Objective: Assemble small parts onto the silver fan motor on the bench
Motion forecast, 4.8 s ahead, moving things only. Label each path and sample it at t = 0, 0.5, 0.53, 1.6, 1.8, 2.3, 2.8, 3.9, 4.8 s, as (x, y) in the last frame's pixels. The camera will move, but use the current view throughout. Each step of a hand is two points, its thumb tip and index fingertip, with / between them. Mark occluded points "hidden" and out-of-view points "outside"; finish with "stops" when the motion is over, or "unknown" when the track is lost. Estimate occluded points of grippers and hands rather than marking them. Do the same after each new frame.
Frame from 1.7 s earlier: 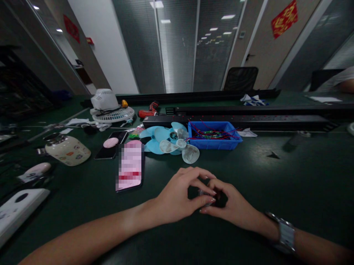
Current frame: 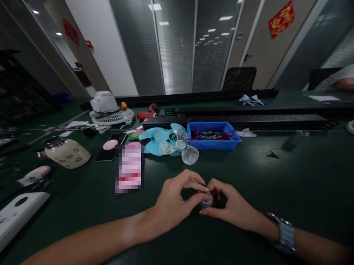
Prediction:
silver cylindrical fan motor: (206, 200) (207, 201) (207, 201) (204, 200) (203, 200) (203, 199) (199, 196) stops
left hand: (208, 195)/(206, 188) (211, 198)/(209, 190) (211, 198)/(210, 191) (210, 213)/(201, 187) (211, 214)/(202, 187) (209, 212)/(199, 185) (203, 208)/(200, 187) (207, 210)/(209, 189) (206, 210)/(209, 189)
right hand: (200, 213)/(206, 201) (201, 213)/(203, 196) (202, 213)/(203, 194) (203, 198)/(199, 197) (201, 198)/(207, 199) (209, 191)/(202, 193) (237, 202)/(229, 195) (201, 195)/(199, 195) (201, 198)/(203, 193)

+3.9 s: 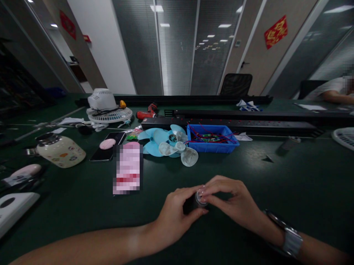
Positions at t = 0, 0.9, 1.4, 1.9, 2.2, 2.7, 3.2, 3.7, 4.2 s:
right hand: (202, 197)/(200, 197) (202, 200)/(204, 195) (203, 201)/(197, 194) (205, 198)/(205, 194) (202, 198)/(206, 195) (231, 199)/(230, 194) (230, 202)/(229, 196) (205, 197)/(203, 196) (205, 204)/(202, 196)

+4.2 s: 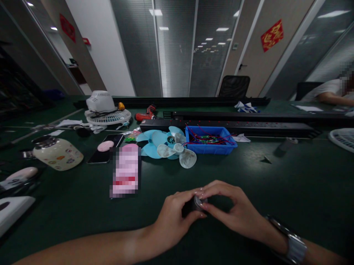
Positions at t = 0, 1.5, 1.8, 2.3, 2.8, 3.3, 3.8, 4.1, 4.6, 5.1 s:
left hand: (204, 216)/(208, 197) (205, 216)/(207, 190) (204, 216)/(206, 189) (204, 216)/(205, 189) (205, 217)/(208, 196) (204, 216)/(209, 193) (204, 216)/(209, 194) (204, 216)/(207, 198) (204, 216)/(207, 190) (203, 215)/(206, 190)
right hand: (203, 206)/(199, 198) (214, 195)/(213, 190) (228, 208)/(224, 201) (228, 213)/(224, 207) (201, 202)/(200, 202) (203, 204)/(203, 200) (202, 206)/(204, 199) (202, 205)/(200, 202) (221, 198)/(221, 194) (230, 213)/(225, 205)

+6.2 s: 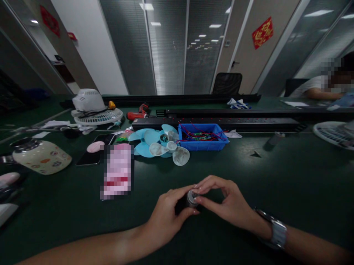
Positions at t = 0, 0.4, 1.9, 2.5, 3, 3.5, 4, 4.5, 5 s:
left hand: (196, 212)/(198, 189) (195, 211)/(197, 195) (197, 212)/(199, 187) (197, 212)/(199, 191) (195, 212)/(196, 183) (194, 217)/(202, 193) (194, 206)/(202, 192) (195, 194)/(200, 193) (170, 197)/(175, 194)
right hand: (196, 201)/(197, 195) (197, 204)/(190, 193) (211, 197)/(209, 190) (196, 198)/(195, 196) (195, 205)/(194, 189) (191, 213)/(187, 192) stops

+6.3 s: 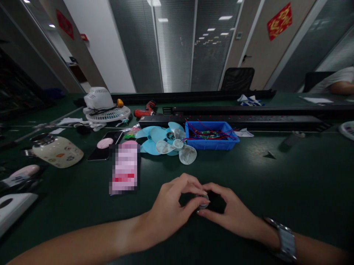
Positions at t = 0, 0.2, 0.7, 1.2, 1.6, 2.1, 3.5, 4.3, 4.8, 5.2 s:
left hand: (205, 199)/(204, 193) (204, 204)/(209, 183) (207, 209)/(207, 177) (205, 206)/(207, 173) (209, 204)/(203, 192) (180, 195)/(177, 185) (210, 201)/(205, 193) (206, 211)/(209, 182) (207, 202)/(207, 183) (210, 206)/(199, 190)
right hand: (199, 212)/(196, 191) (200, 212)/(197, 195) (199, 215)/(198, 199) (198, 216)/(199, 198) (198, 215)/(197, 198) (198, 216)/(195, 194) (198, 214)/(198, 198) (199, 212)/(198, 198) (197, 217)/(197, 197) (197, 219)/(194, 198)

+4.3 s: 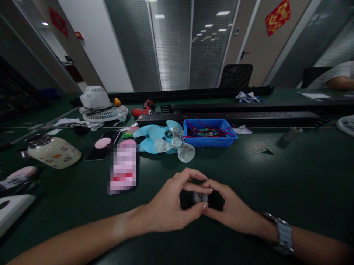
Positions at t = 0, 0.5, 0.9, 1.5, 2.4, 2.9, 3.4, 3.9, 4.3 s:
left hand: (205, 207)/(207, 179) (205, 199)/(205, 180) (209, 203)/(197, 187) (209, 203)/(205, 184) (179, 206)/(175, 184) (193, 187)/(189, 177) (205, 198)/(203, 192) (205, 204)/(200, 174) (205, 204)/(196, 189)
right hand: (197, 209)/(197, 195) (196, 214)/(195, 194) (196, 215)/(193, 195) (196, 215)/(195, 197) (197, 216)/(192, 192) (196, 215)/(193, 194) stops

